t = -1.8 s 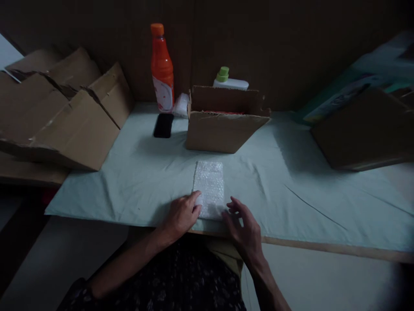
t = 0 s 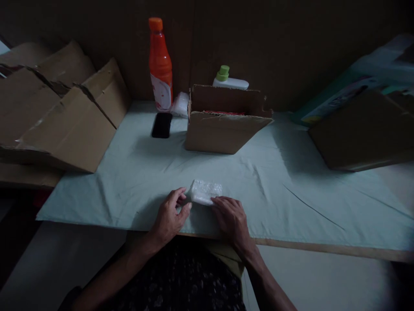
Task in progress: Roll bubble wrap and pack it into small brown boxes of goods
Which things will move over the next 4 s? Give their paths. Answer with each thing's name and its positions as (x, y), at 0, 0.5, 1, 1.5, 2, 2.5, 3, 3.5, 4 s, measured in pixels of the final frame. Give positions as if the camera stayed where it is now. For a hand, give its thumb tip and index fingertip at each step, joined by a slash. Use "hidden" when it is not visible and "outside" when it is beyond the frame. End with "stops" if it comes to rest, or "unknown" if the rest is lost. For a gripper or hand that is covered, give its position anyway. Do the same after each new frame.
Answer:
clear bubble wrap sheet: (205, 193) (200, 206) (211, 207) (222, 205) (238, 186) (267, 151) (178, 170) (177, 172) (177, 174)
small open cardboard box with red packets: (224, 122) (224, 122) (224, 122) (228, 123) (219, 149) (217, 174) (215, 171) (211, 168) (214, 167)
left hand: (189, 203)/(187, 190) (196, 208)/(196, 195) (203, 214)/(208, 208) (215, 131)/(224, 105) (191, 160)/(204, 162) (171, 197)/(186, 193) (173, 193)/(184, 187) (172, 194)/(180, 185) (172, 196)/(164, 174)
right hand: (213, 206)/(208, 200) (211, 213)/(212, 198) (215, 207)/(215, 197) (235, 199)/(235, 202) unknown

